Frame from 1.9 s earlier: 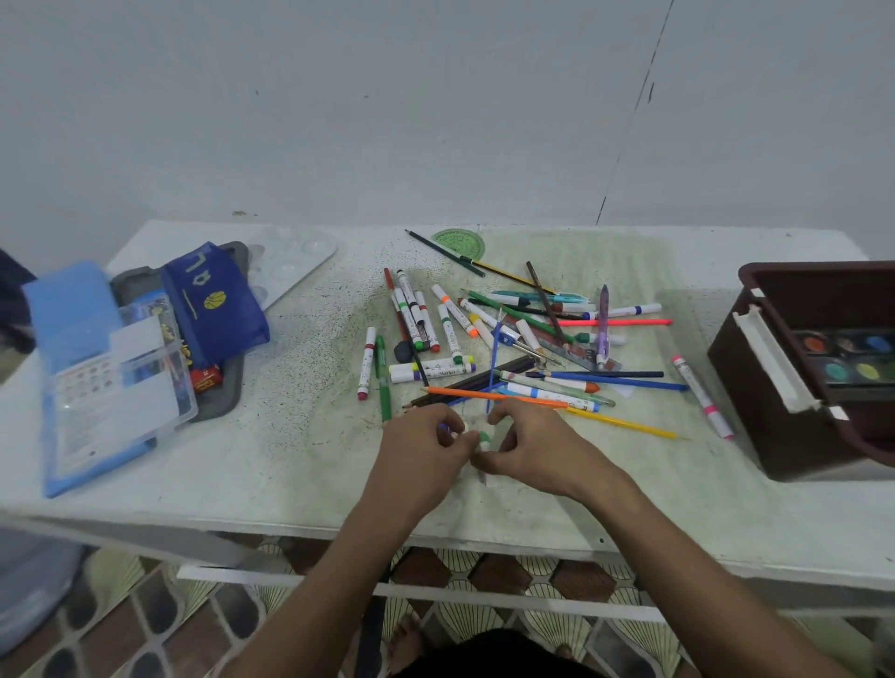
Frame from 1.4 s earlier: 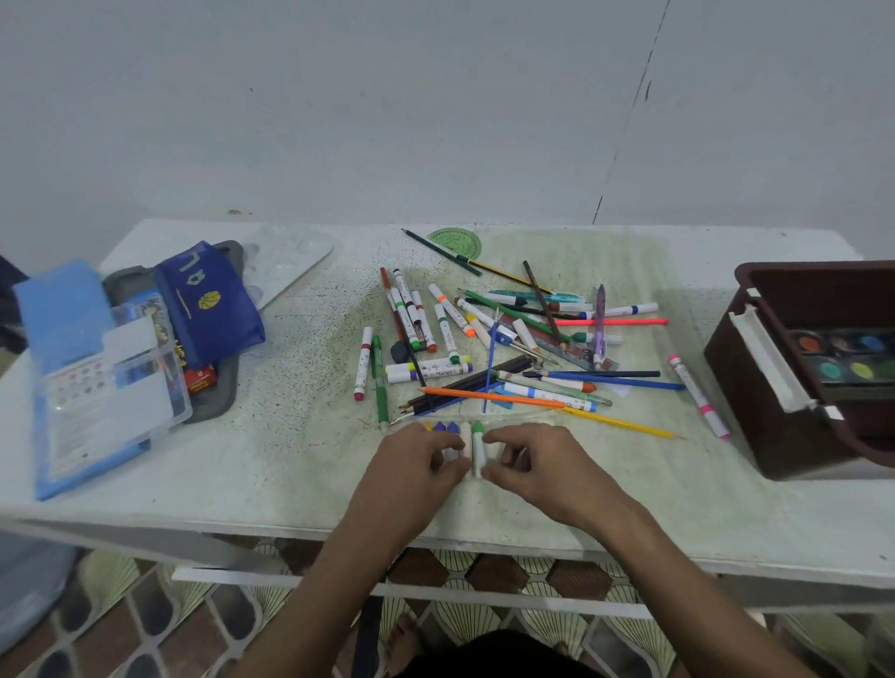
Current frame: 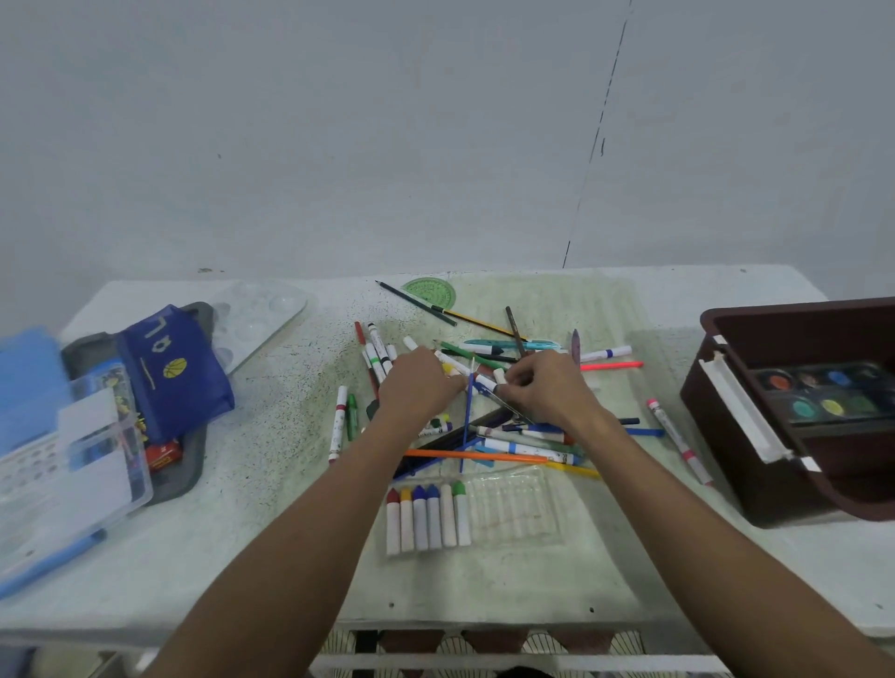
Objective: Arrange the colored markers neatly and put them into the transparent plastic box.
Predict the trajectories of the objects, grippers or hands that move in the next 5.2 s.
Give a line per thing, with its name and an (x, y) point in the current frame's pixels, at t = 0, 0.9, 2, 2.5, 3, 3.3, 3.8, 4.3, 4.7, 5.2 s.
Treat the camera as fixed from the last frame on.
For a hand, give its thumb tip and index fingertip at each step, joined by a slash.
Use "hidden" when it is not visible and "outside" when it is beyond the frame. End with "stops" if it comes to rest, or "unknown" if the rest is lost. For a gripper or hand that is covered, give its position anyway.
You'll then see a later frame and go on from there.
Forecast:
paint tube with yellow cap: (449, 369) (454, 384) hidden hidden (476, 512) stops
paint tube with ochre cap: (501, 377) (502, 396) (486, 511) stops
paint tube with black cap: hidden hidden hidden hidden hidden (467, 343) (477, 348) (480, 383) (490, 502) (502, 508)
paint tube with orange cap: (548, 436) (548, 436) (548, 436) (548, 436) (549, 437) (546, 434) (544, 434) (564, 433) (543, 466) (519, 506)
left hand: (465, 373)/(434, 392) (454, 407)/(447, 415) (484, 504)/(480, 499) (489, 503)/(484, 494) (468, 421)/(468, 414) (474, 343)/(476, 335) (470, 348)/(468, 341) (474, 377)/(478, 366) (493, 517)/(496, 504) (514, 539)/(507, 521)
right hand: (498, 383)/(506, 390) (496, 402)/(500, 386) (479, 536)/(483, 508) (495, 520)/(485, 500) (546, 463)/(543, 455) (570, 441)/(564, 433) (562, 446)/(561, 444) (571, 417)/(564, 406) (505, 491)/(517, 502) (525, 509)/(520, 487)

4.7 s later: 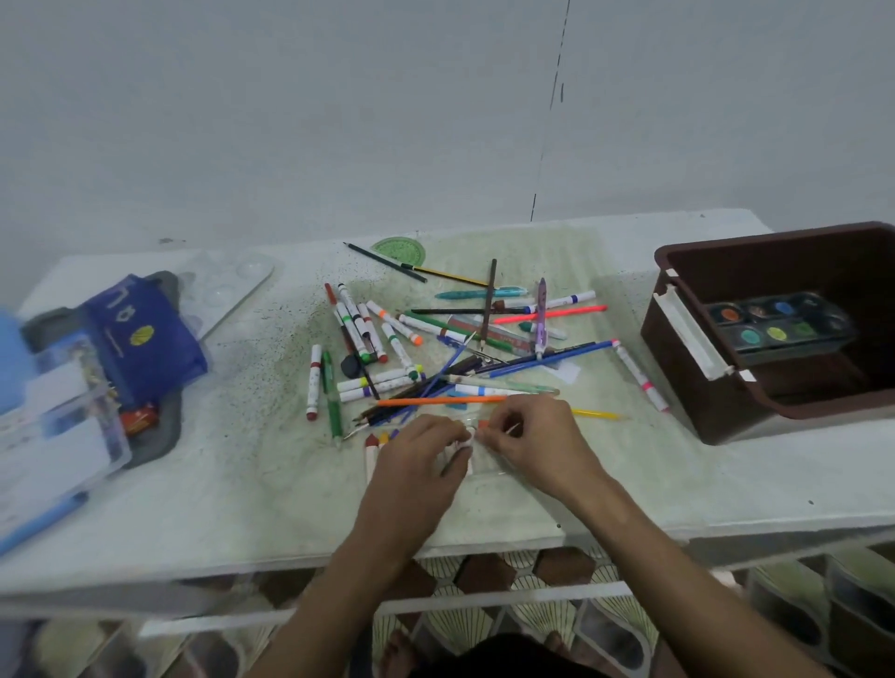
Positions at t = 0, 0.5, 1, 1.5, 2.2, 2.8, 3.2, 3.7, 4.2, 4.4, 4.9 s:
paint tube with orange cap: (512, 402) (491, 442) (487, 444) (485, 434) (487, 445) (487, 447) (487, 447) (487, 447) hidden hidden hidden
paint tube with brown cap: hidden hidden hidden hidden hidden hidden hidden (474, 318) (463, 415) (478, 431) (502, 448)
paint tube with dark green cap: hidden hidden hidden hidden hidden hidden hidden (575, 343) (521, 430) (522, 439) (513, 440)
left hand: (465, 450)/(467, 438) (486, 469)/(479, 454) (477, 452)/(471, 420) (475, 452)/(472, 426) (475, 450)/(472, 423) (497, 308)/(493, 298) (508, 301)/(500, 296) (499, 320)/(494, 319) (490, 421)/(477, 407) (502, 428)/(494, 434) (505, 441)/(499, 427)
right hand: (476, 428)/(488, 436) (496, 442)/(490, 424) (481, 446)/(474, 415) (474, 438)/(479, 412) (493, 441)/(482, 418) (561, 324)/(559, 316) (552, 335)/(553, 316) (577, 343)/(577, 330) (521, 435)/(526, 429) (520, 447)/(526, 443) (524, 444)/(515, 431)

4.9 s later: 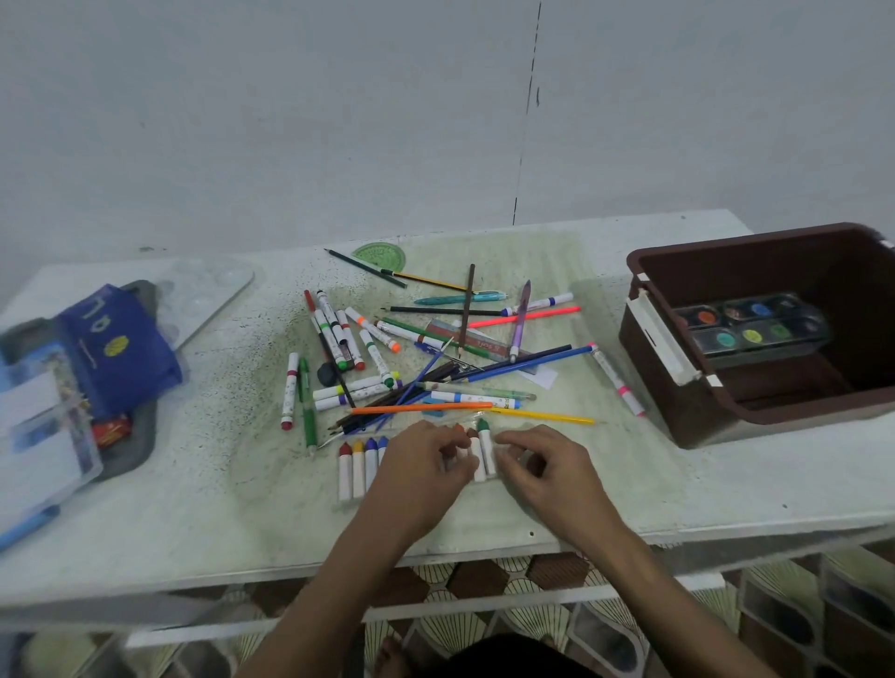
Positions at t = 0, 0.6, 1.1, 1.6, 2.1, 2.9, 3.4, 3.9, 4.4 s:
clear plastic paint tube tray: (422, 464) (422, 464) (400, 462) (335, 495) (217, 445) (217, 422) (241, 424) stops
paint tube with light green cap: hidden hidden (400, 459) (363, 483) (254, 432) (267, 413) (289, 414) stops
paint tube with white cap: hidden hidden (387, 462) (349, 486) (240, 438) (253, 417) (277, 415) stops
paint tube with yellow cap: hidden hidden (412, 456) (376, 478) (265, 429) (276, 411) (299, 412) stops
paint tube with ochre cap: hidden hidden (425, 453) (391, 472) (282, 421) (290, 408) (312, 410) stops
paint tube with black cap: hidden hidden (437, 451) (399, 468) hidden hidden hidden hidden hidden
transparent hinged plastic box: (42, 440) (42, 440) (42, 440) (42, 440) (42, 440) (76, 358) (234, 326) stops
blue and red watercolor carton: (81, 403) (81, 403) (81, 403) (81, 403) (81, 403) (81, 403) (81, 403) (17, 396) (36, 393)
light blue marker package: (17, 461) (17, 461) (17, 461) (17, 461) (17, 461) (17, 461) (17, 461) (17, 461) outside
left hand: (478, 449)/(473, 434) (483, 448)/(478, 432) (396, 491)/(361, 417) (331, 527)/(290, 441) (144, 451)/(114, 422) (143, 372)/(94, 368) (195, 331)/(176, 316) (133, 398)/(47, 391) (136, 398)/(48, 384)
right hand: (497, 452)/(489, 438) (489, 454)/(480, 434) (432, 482)/(430, 419) (365, 518)/(344, 436) (249, 467)/(238, 403) (248, 450)/(254, 381) (268, 448)/(274, 375) (267, 452)/(274, 376) (268, 457)/(275, 378)

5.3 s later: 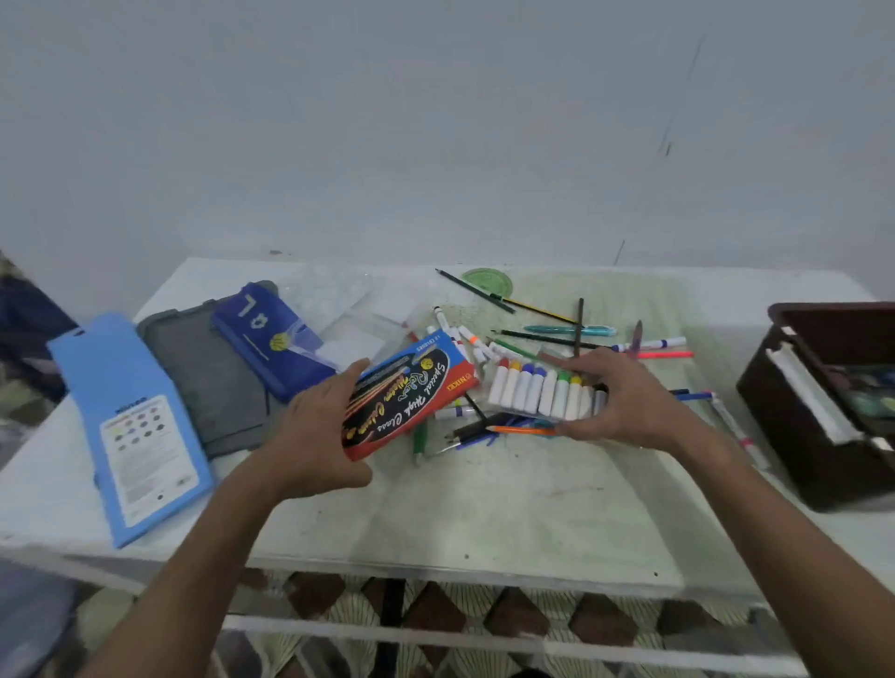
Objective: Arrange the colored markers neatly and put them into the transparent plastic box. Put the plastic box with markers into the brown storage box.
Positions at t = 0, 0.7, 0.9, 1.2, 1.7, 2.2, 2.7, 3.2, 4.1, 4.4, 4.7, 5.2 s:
clear plastic paint tube tray: (545, 396) (616, 418) (622, 425) (620, 439) (612, 442) (622, 448) (634, 444) hidden hidden hidden hidden hidden
paint tube with light green cap: (561, 396) (631, 423) (635, 429) (629, 439) (606, 442) (589, 446) hidden hidden hidden hidden hidden hidden
paint tube with white cap: (547, 393) (617, 418) (622, 425) (616, 437) (593, 439) hidden hidden hidden hidden hidden hidden hidden
paint tube with yellow cap: (573, 398) (644, 426) (648, 432) (643, 442) (620, 443) (603, 447) hidden hidden hidden hidden hidden hidden
paint tube with ochre cap: (586, 401) (658, 428) (660, 435) (656, 444) (632, 445) (614, 448) hidden hidden hidden hidden hidden hidden
paint tube with black cap: (598, 403) (671, 430) (674, 434) (670, 444) (646, 445) (628, 449) (613, 441) hidden hidden hidden hidden hidden
blue and red watercolor carton: (406, 394) (479, 416) (486, 428) (502, 433) (513, 436) (504, 437) (523, 426) (557, 398) outside outside outside outside
watercolor pan palette: (864, 391) (864, 391) (864, 391) (864, 391) (864, 391) (864, 391) (864, 391) (864, 391) (864, 391) (888, 392) outside outside
left hand: (374, 473)/(366, 358) (424, 465)/(455, 366) (423, 483)/(461, 380) (444, 488)/(479, 390) (467, 481)/(484, 385) (462, 473)/(438, 377) (477, 446)/(454, 394) (503, 427)/(484, 360) outside/(880, 338) (887, 408)/(840, 366) (882, 428)/(797, 371) (863, 429)/(813, 399)
right hand: (554, 432)/(553, 365) (622, 453)/(619, 391) (630, 462)/(625, 394) (628, 473)/(616, 403) (606, 480)/(596, 401) (628, 481)/(653, 395) (630, 477)/(653, 410) (606, 442)/(618, 382) outside outside outside outside

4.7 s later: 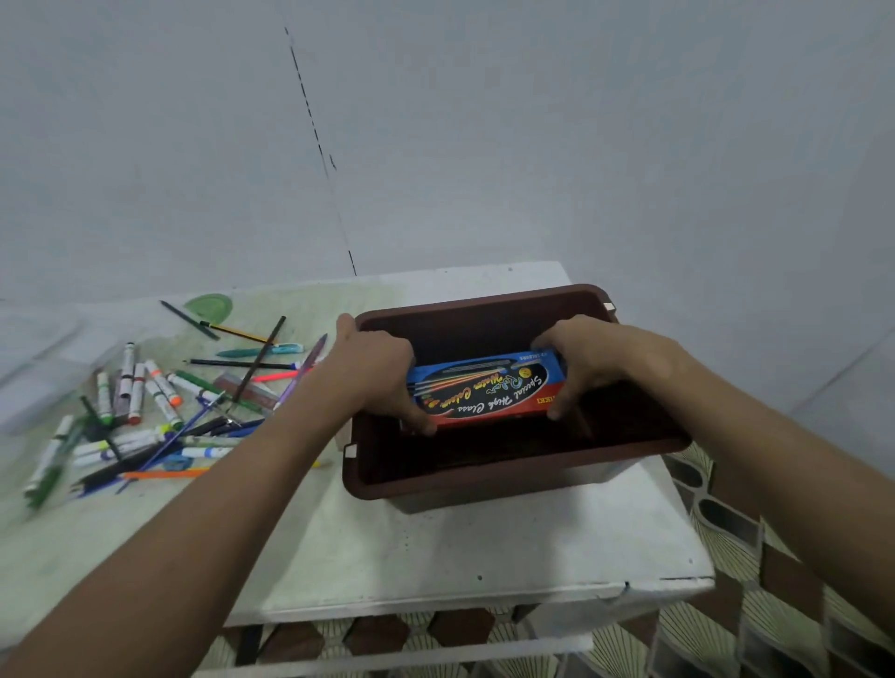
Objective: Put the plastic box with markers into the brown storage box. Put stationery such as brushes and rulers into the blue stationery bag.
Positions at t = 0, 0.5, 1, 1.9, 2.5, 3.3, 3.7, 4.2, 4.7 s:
blue and red watercolor carton: (485, 389) (483, 449) stops
blue mesh stationery bag: outside outside outside outside outside outside (101, 337) (258, 382) (275, 414)
watercolor pan palette: (456, 390) (481, 386) (477, 387) hidden hidden hidden hidden (495, 384) (495, 384)
left hand: (442, 423)/(404, 374) (431, 427)/(410, 401) (445, 406)/(430, 386) outside outside outside outside (143, 368)/(163, 329) (132, 386)/(156, 361)
right hand: (543, 416)/(530, 351) (549, 429)/(539, 406) (522, 404)/(510, 382) (13, 383)/(22, 381) outside outside outside (188, 370)/(179, 346) (244, 393)/(235, 368)

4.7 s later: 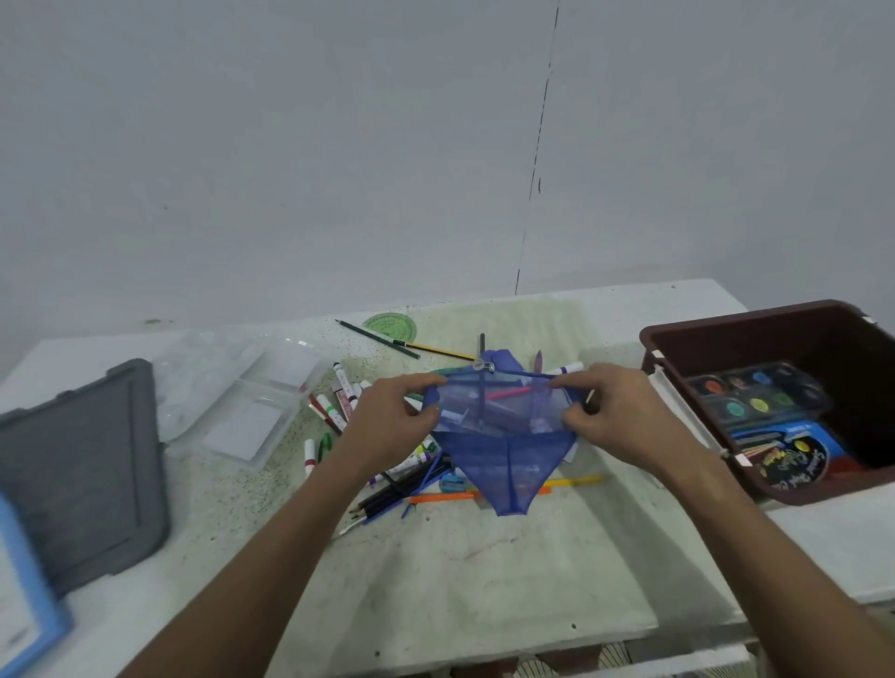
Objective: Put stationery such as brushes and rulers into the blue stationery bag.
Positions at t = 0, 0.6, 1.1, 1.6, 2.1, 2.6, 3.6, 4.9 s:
blue mesh stationery bag: (503, 431) (541, 424) (527, 417) (522, 418) (528, 425) (525, 430) (540, 435) (579, 446)
green protractor: (389, 330) (389, 330) (397, 333) (412, 327) (434, 369) (421, 365) (530, 406) (573, 475)
yellow and black pencil: (439, 351) (439, 351) (439, 351) (439, 351) (456, 375) (441, 372) (539, 384) (576, 439)
left hand: (433, 404)/(446, 378) (410, 336)/(416, 318) (396, 340)/(400, 308) (406, 330)/(404, 331) (425, 385)/(431, 365) (411, 376)/(413, 369) (534, 406)/(523, 401) (454, 374)/(461, 353)
right hand: (570, 408)/(544, 384) (557, 387)/(544, 358) (536, 375)/(526, 348) (535, 382)/(523, 353) (533, 390)/(523, 363) (539, 403)/(530, 372) (557, 420)/(552, 374) (604, 443)/(610, 390)

